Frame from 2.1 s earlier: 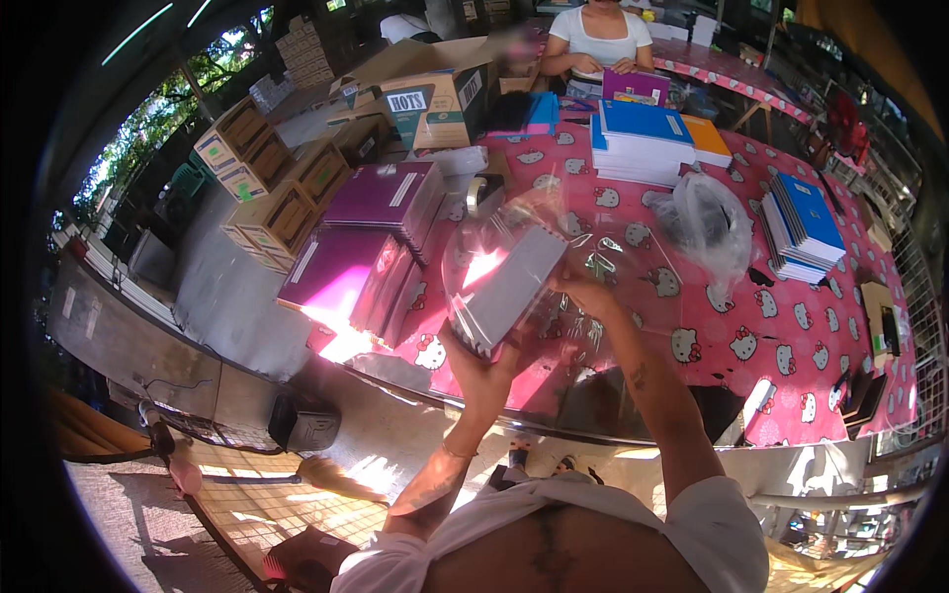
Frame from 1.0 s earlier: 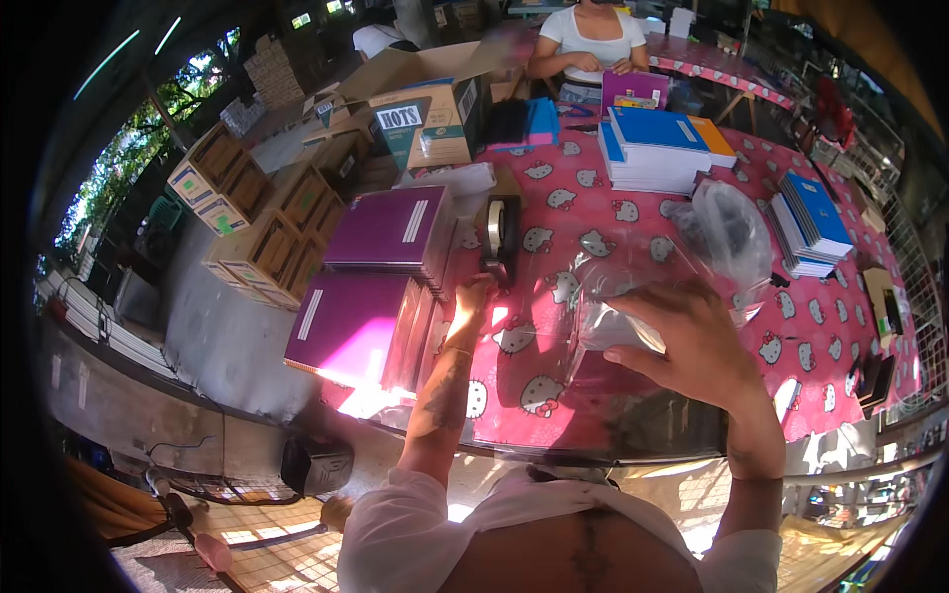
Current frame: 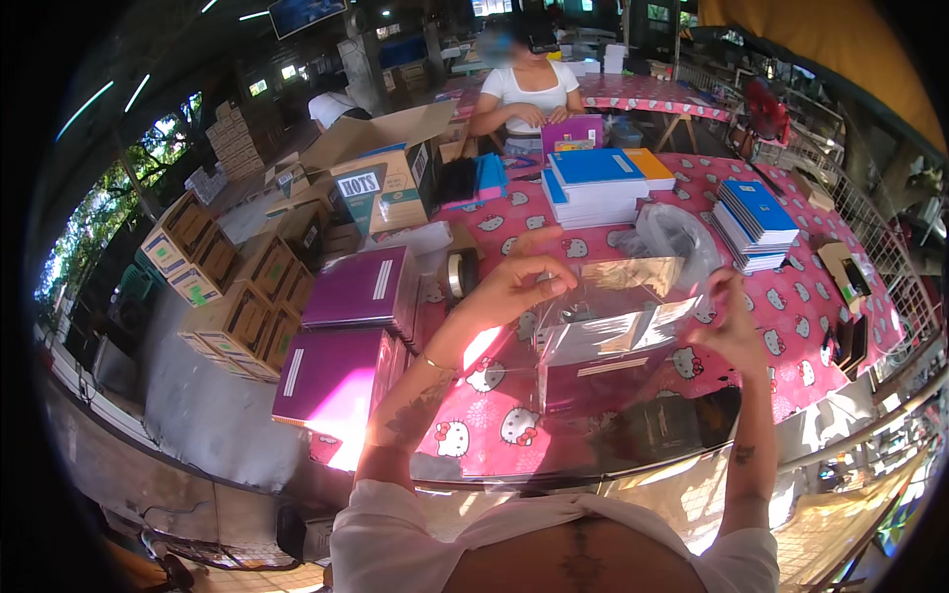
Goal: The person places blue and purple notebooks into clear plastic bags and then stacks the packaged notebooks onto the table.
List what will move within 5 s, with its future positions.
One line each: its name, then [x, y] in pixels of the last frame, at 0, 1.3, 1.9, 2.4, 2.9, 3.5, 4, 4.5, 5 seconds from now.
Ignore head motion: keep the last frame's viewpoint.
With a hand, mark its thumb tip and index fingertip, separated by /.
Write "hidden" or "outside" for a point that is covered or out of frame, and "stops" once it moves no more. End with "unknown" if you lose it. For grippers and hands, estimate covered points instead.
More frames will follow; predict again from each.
plastic-wrapped bundle of purple and blue notebooks: [605, 356] [597, 359] [585, 361] [592, 368] [590, 360] [572, 364] [575, 362] [590, 360] [577, 363]
left hand: [565, 293]/[568, 289] [589, 352]/[597, 285] [548, 319]/[552, 286] [566, 375]/[567, 331] [562, 333]/[551, 293] [457, 301]/[454, 305] [430, 329]/[429, 333] [579, 309]/[574, 303] [448, 301]/[436, 299]
right hand: [668, 348]/[687, 290] [594, 287]/[586, 269] [603, 288]/[586, 252] [633, 365]/[615, 324] [617, 322]/[614, 299] [610, 314]/[600, 301] [610, 314]/[599, 299] [616, 314]/[602, 280] [602, 368]/[594, 317]

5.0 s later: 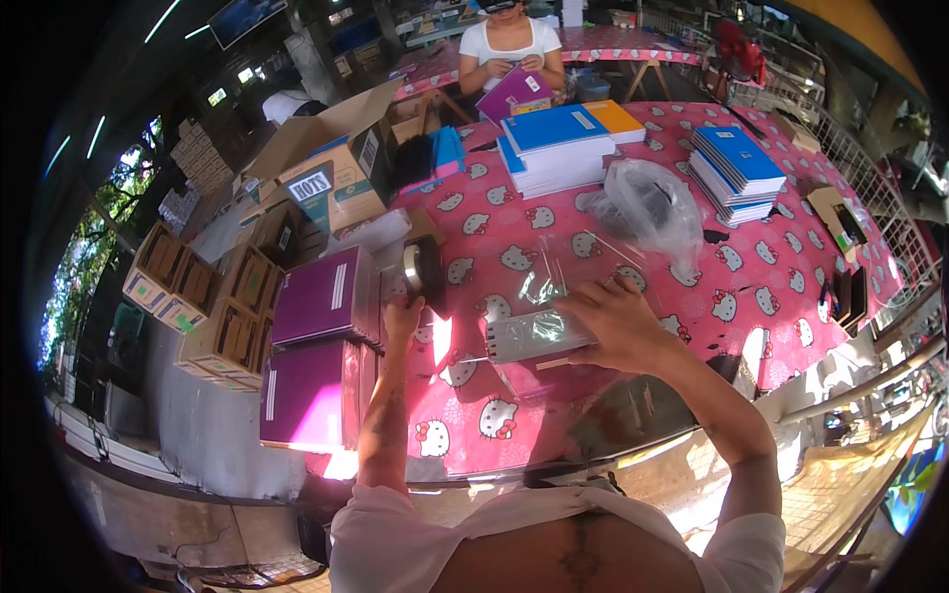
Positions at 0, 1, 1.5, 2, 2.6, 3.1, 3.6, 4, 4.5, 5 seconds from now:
plastic-wrapped bundle of purple and blue notebooks: [555, 353] [581, 428] [570, 342] [336, 392] [294, 377] stops
stack of blue spiral notebooks: [738, 157] [738, 157] [738, 157] [738, 157] [738, 157] [733, 166] [759, 144] [706, 230] [616, 362] [605, 374]
left hand: [425, 289]/[413, 289] [584, 418]/[579, 406] [524, 390]/[511, 350] [305, 433]/[296, 422] [256, 369]/[221, 393] [472, 296]/[434, 281] [647, 261]/[631, 244] [622, 190]/[642, 200] [571, 392]/[547, 337] [565, 393]/[525, 335]
right hand: [580, 360]/[567, 305] [602, 468]/[616, 415] [613, 369]/[623, 311] [558, 375]/[564, 325] [719, 239]/[727, 229] [760, 176]/[758, 188] [770, 142]/[774, 153] [770, 241]/[747, 230] [657, 362]/[658, 298] [628, 387]/[644, 332]

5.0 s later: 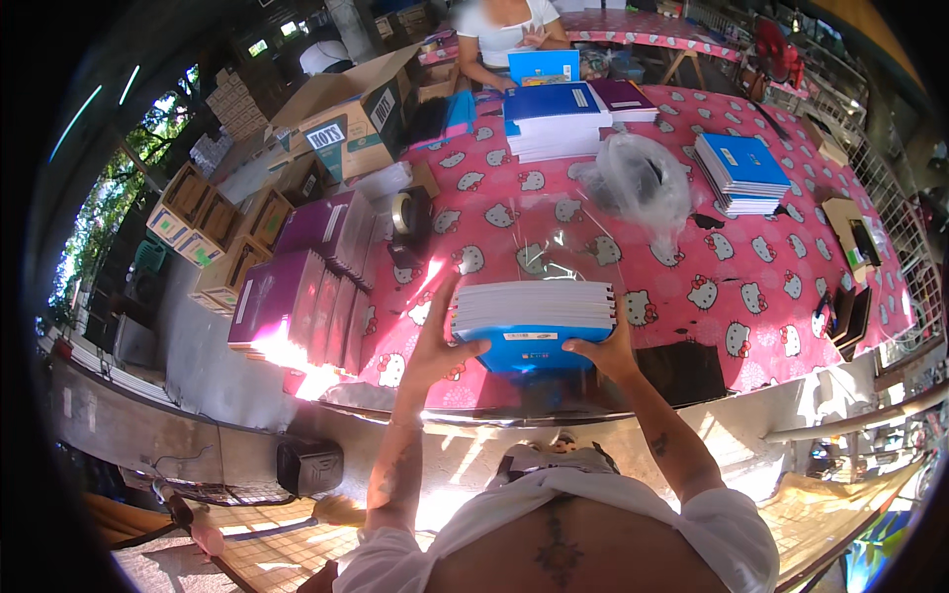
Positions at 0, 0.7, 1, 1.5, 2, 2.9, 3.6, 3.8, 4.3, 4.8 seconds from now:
stack of blue spiral notebooks: [534, 326] [516, 304] [518, 297] stops
clear plastic wrapping sheet: [537, 289] [537, 289] [537, 289] [537, 289] [523, 319] [517, 297] [533, 301] [536, 300] [540, 289] [525, 275]
left hand: [493, 339]/[462, 277] [480, 311]/[463, 289] [482, 296]/[477, 306] [488, 295]/[470, 310] [461, 407]/[461, 394] [425, 355]/[426, 348] [509, 214]/[507, 211] [512, 211]/[510, 208] [517, 220]/[511, 211] [513, 252]/[515, 248]
right hand: [563, 346]/[591, 295] [608, 306]/[592, 288] [569, 283]/[568, 292] [571, 283]/[574, 293] [586, 405]/[586, 395] [613, 332]/[615, 318] [489, 363]/[497, 329] [493, 362]/[500, 328] stops

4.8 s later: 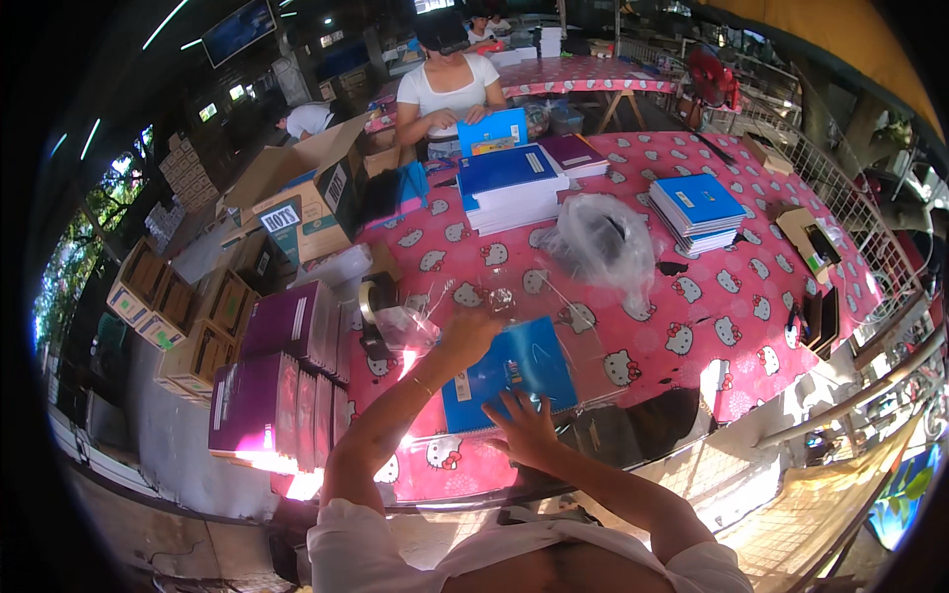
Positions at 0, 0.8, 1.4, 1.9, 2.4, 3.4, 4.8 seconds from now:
clear plastic wrapping sheet: [501, 353] [495, 372] [497, 373] [488, 380] [499, 378] [505, 375] [520, 380]
left hand: [489, 334]/[490, 330] [500, 389]/[504, 373] [508, 389]/[506, 373] [361, 339]/[362, 341] [368, 357]/[367, 361] [503, 424]/[499, 429] [525, 467]/[510, 435]
right hand: [491, 446]/[484, 410] [531, 378]/[539, 357] [526, 429]/[519, 381] [530, 429]/[520, 385] [531, 428]/[524, 384] [499, 330]/[497, 320] [563, 454]/[561, 418]

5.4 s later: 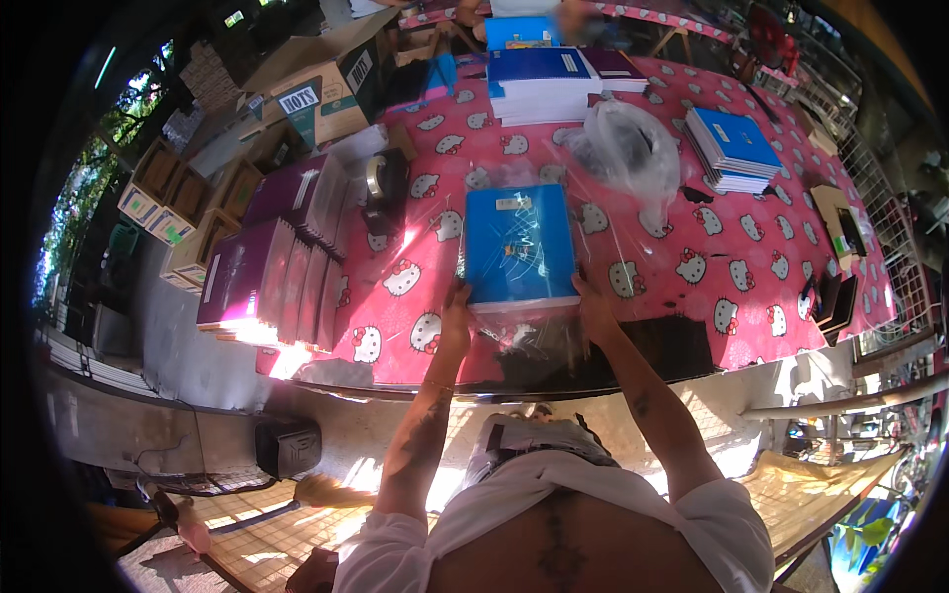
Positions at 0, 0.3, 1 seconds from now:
left hand: [461, 292]/[461, 279] [477, 288]/[472, 268] [487, 343]/[493, 327]
right hand: [574, 275]/[576, 263] [573, 279]/[573, 261] [572, 334]/[567, 319]

